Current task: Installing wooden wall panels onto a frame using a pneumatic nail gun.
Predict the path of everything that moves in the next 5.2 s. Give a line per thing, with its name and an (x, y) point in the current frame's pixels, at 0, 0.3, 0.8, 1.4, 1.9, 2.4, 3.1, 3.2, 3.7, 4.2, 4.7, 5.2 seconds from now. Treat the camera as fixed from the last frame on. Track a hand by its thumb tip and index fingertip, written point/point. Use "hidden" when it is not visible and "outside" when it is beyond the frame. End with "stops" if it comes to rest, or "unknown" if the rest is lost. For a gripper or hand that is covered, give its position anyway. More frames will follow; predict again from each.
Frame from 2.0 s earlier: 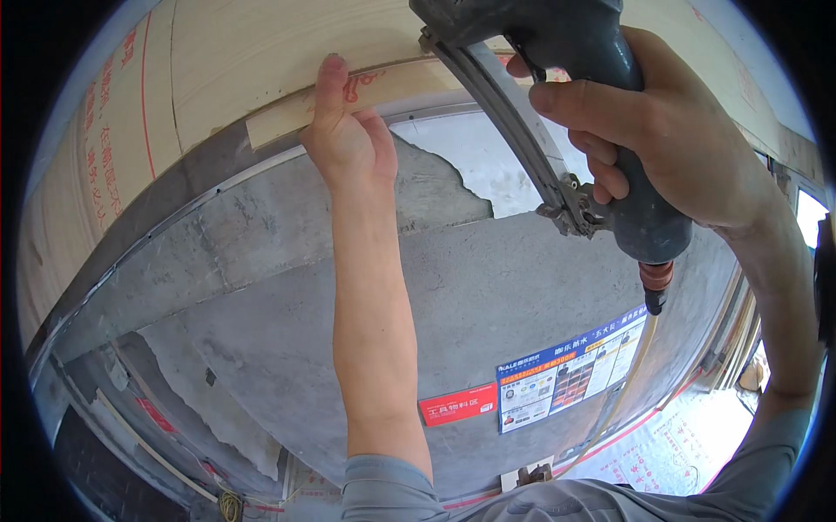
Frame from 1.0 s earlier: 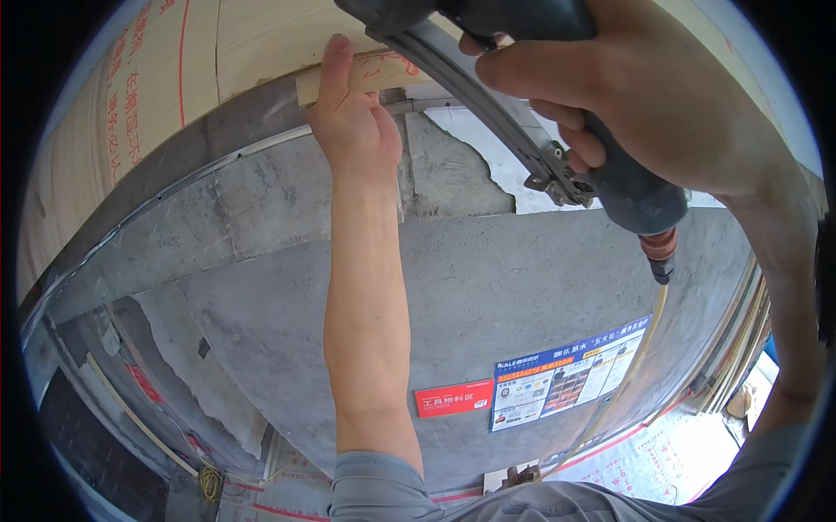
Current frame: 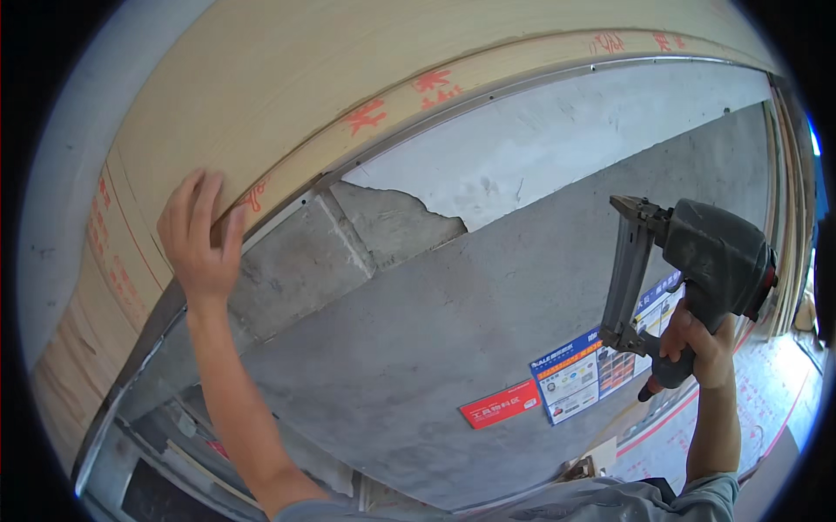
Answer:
gray pneumatic nail gun: (692, 277) (682, 278) (683, 301) (685, 310) (550, 346) (587, 389) (617, 426) (620, 430) (617, 431) (653, 417) (672, 392) (714, 240)
left hand: (235, 204)/(215, 176) (231, 202)/(219, 170) (457, 62)/(474, 36) unknown
right hand: (680, 314)/(677, 322) (675, 309)/(672, 313) (672, 327)/(670, 331) (680, 322)/(678, 326) (552, 378)/(546, 366) (529, 431)/(519, 424) (636, 428)/(628, 421) (636, 429)/(628, 423) (633, 436)/(626, 429) (664, 421)/(657, 416) (685, 396)/(679, 386) (713, 266)/(711, 271)

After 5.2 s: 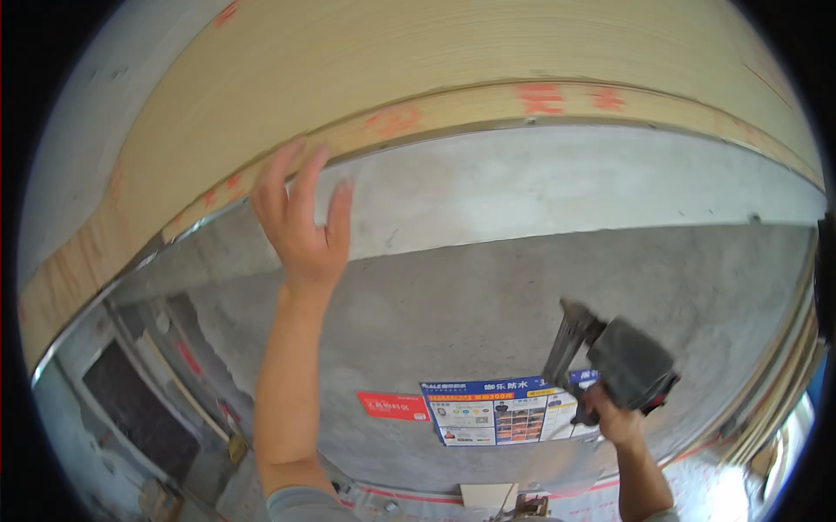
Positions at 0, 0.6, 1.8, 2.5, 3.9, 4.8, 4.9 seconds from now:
gray pneumatic nail gun: (614, 365) (789, 310) (779, 221) (780, 231) (804, 209) (809, 217) (814, 222)
left hand: (345, 183)/(327, 151) (624, 81)/(649, 61) (712, 99)/(721, 97) (703, 115)/(728, 105) (762, 127)/(770, 126) stops
right hand: (590, 395)/(589, 397) (772, 329)/(766, 322) (771, 222)/(768, 236) (768, 232)/(769, 248) (798, 221)/(798, 236) (803, 229)/(801, 240) (810, 235)/(807, 246)

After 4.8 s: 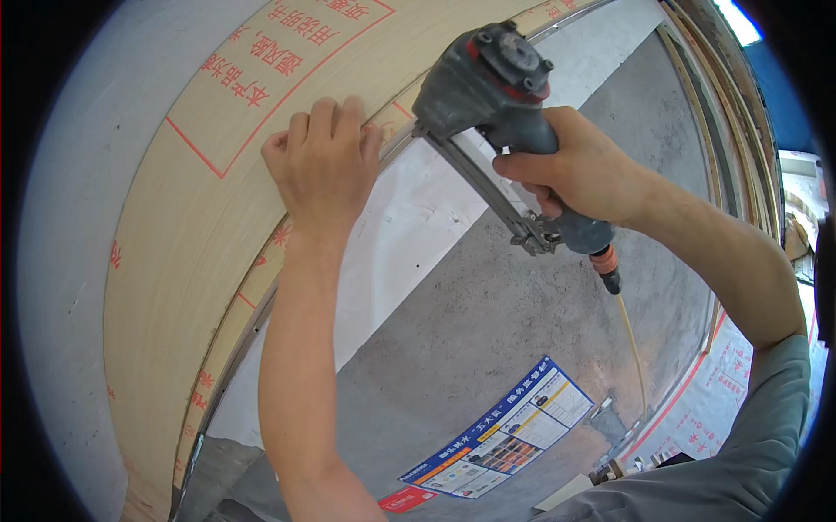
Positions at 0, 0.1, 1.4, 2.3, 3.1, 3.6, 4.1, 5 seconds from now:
gray pneumatic nail gun: (509, 130) (522, 126) (465, 97) (315, 209) (230, 291) (182, 367) (274, 389) (264, 391)
left hand: (363, 128)/(358, 112) (365, 116)/(356, 110) (323, 160)/(319, 144) (226, 313)/(211, 303) (193, 391)/(178, 384) (196, 384)/(187, 380) (189, 398)/(179, 396) (195, 397)/(182, 393)
right hand: (503, 173)/(523, 183) (520, 167)/(541, 179) (460, 138)/(480, 147) (324, 252)/(349, 206) (237, 323)/(243, 272) (203, 386)/(214, 363) (294, 413)/(298, 396) (283, 396)/(286, 381)

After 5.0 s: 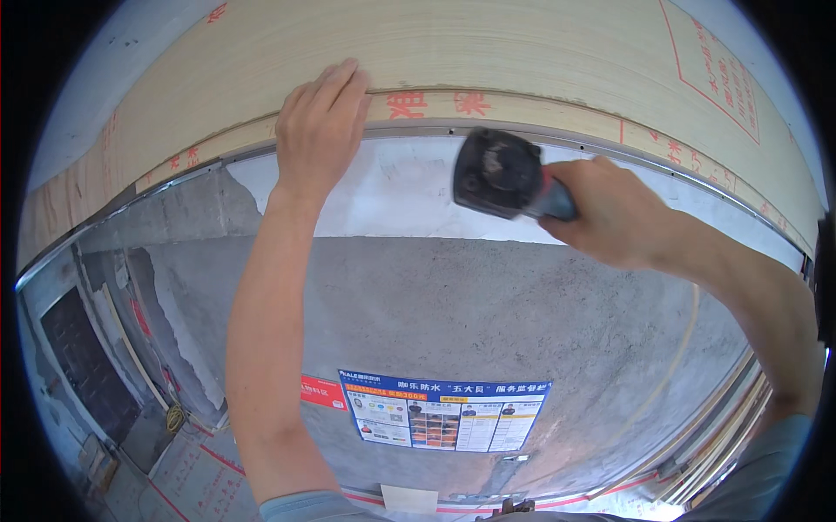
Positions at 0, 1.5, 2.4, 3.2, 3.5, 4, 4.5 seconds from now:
gray pneumatic nail gun: (516, 183) (698, 157) (587, 407) (542, 418) (528, 421) (542, 413) (616, 316)
left hand: (373, 97)/(375, 75) (511, 91)/(525, 76) (413, 79)/(456, 41) (422, 30)/outside (242, 87)/(216, 80) (258, 120)/(288, 105) (273, 99)/(314, 69)
right hand: (558, 211)/(560, 203) (690, 197)/(694, 186) (585, 424)/(585, 424) (542, 431)/(543, 430) (529, 434)/(526, 428) (538, 424)/(539, 420) (605, 358)/(608, 346)

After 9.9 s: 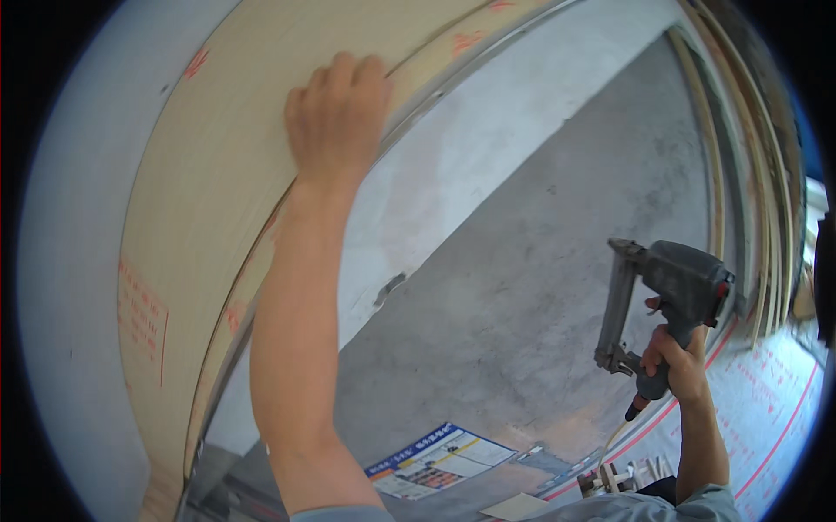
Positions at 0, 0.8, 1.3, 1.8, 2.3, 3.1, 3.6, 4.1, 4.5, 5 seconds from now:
gray pneumatic nail gun: (669, 303) (386, 268) (359, 276) (288, 244) (419, 260) (710, 252) (696, 287) (695, 275) (636, 83) (596, 10)
left hand: (378, 90)/(369, 71) (240, 234)/(231, 212) (244, 231)/(231, 212) (247, 225)/(232, 208) (256, 226)/(235, 203) (476, 5)/outside outside (488, 1)/outside (459, 20)/(459, 2) (459, 17)/(457, 0)
right hand: (658, 335)/(652, 305) (387, 319)/(401, 310) (363, 335)/(396, 330) (296, 290)/(341, 290) (411, 328)/(442, 315) (695, 288)/(692, 269) (688, 309)/(688, 306) (687, 293)/(685, 282) (631, 118)/(626, 119) (583, 18)/(602, 36)

